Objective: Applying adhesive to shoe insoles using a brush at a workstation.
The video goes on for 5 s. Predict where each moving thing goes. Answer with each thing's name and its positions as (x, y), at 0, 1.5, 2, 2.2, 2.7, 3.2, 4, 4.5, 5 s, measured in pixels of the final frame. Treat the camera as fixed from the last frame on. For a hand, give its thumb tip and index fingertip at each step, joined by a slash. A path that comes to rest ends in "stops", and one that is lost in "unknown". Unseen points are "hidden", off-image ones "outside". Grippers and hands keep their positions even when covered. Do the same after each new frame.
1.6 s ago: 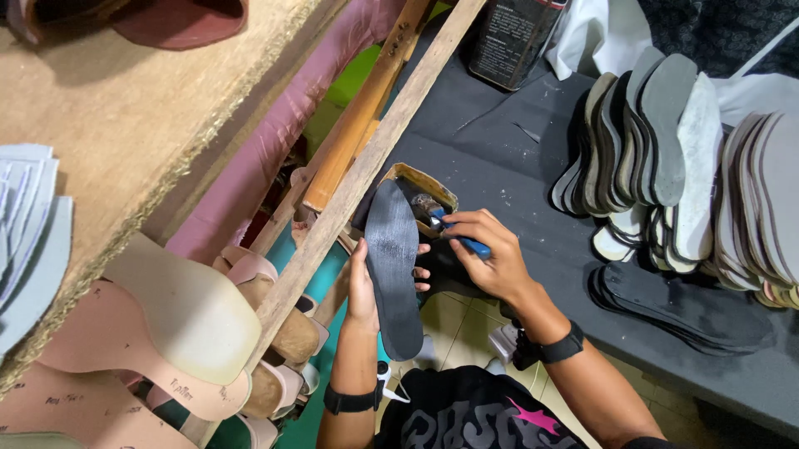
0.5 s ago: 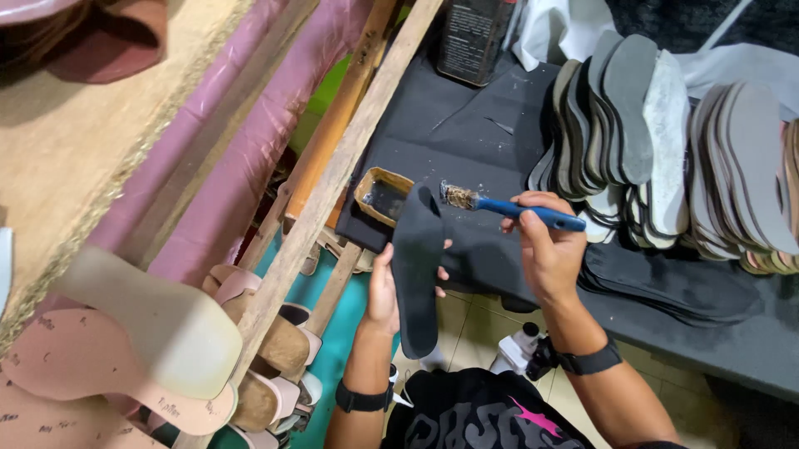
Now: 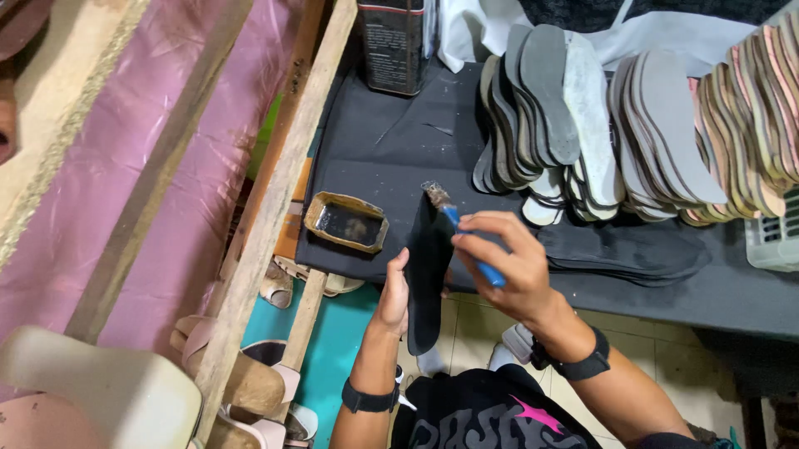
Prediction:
black pointed insole: (427, 272) (435, 291) (462, 297) (472, 294) (540, 321) (569, 325) (576, 319) (583, 323) (594, 329)
blue-handled glue brush: (462, 232) (459, 324) (503, 317) (522, 368) (678, 289) (663, 350) (694, 374) (683, 340) (712, 283)
left hand: (402, 250)/(443, 252) (363, 262)/(450, 249) (392, 256)/(483, 249) (402, 252)/(490, 241) (512, 281)/(558, 281) (541, 285)/(585, 276) (549, 286)/(584, 278) (556, 289)/(593, 291) (570, 291)/(604, 289)
right hand: (459, 249)/(459, 237) (470, 352)/(456, 337) (508, 346)/(499, 333) (534, 404)/(521, 387) (669, 297)/(682, 288) (667, 378)/(667, 365) (689, 391)/(698, 385) (683, 372)/(686, 351) (710, 292)/(713, 282)

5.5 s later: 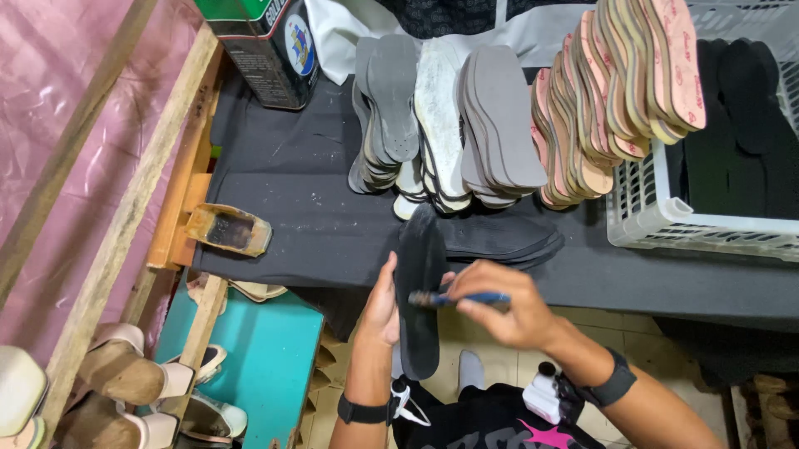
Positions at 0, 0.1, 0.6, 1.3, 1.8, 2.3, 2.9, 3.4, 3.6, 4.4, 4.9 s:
black pointed insole: (419, 291) (419, 291) (391, 286) (361, 295) (343, 298) (341, 294) (347, 293) (348, 287) (343, 281) (346, 297) (334, 304)
blue-handled glue brush: (458, 298) (464, 269) (406, 340) (350, 366) (339, 358) (357, 336) (369, 352) (373, 376) (357, 381) (327, 352) (321, 353)
left hand: (392, 255)/(436, 255) (393, 253)/(438, 259) (363, 245)/(406, 243) (331, 255)/(377, 253) (312, 258)/(351, 254) (311, 258)/(352, 253) (319, 255)/(359, 252) (318, 253)/(360, 248) (312, 249)/(348, 241) (323, 264)/(362, 269) (306, 266)/(354, 266)
right hand: (462, 304)/(455, 298) (468, 273)/(463, 264) (416, 360)/(399, 352) (357, 386)/(337, 382) (345, 377)/(333, 371) (358, 342)/(353, 334) (367, 366)/(365, 358) (372, 385)/(369, 380) (355, 398)/(349, 392) (328, 364)/(320, 358) (321, 362)/(317, 356)

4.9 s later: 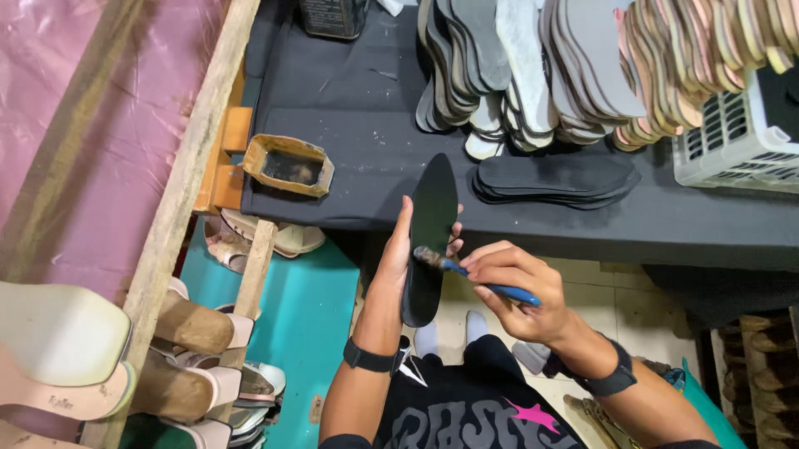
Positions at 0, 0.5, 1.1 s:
black pointed insole: (429, 239) (426, 241) (437, 211)
blue-handled glue brush: (476, 276) (455, 336) (474, 310)
left hand: (403, 197)/(451, 202) (401, 209)/(443, 209) (408, 179)/(451, 175)
right hand: (473, 286)/(474, 278) (458, 350)/(453, 346) (480, 326)/(473, 321)

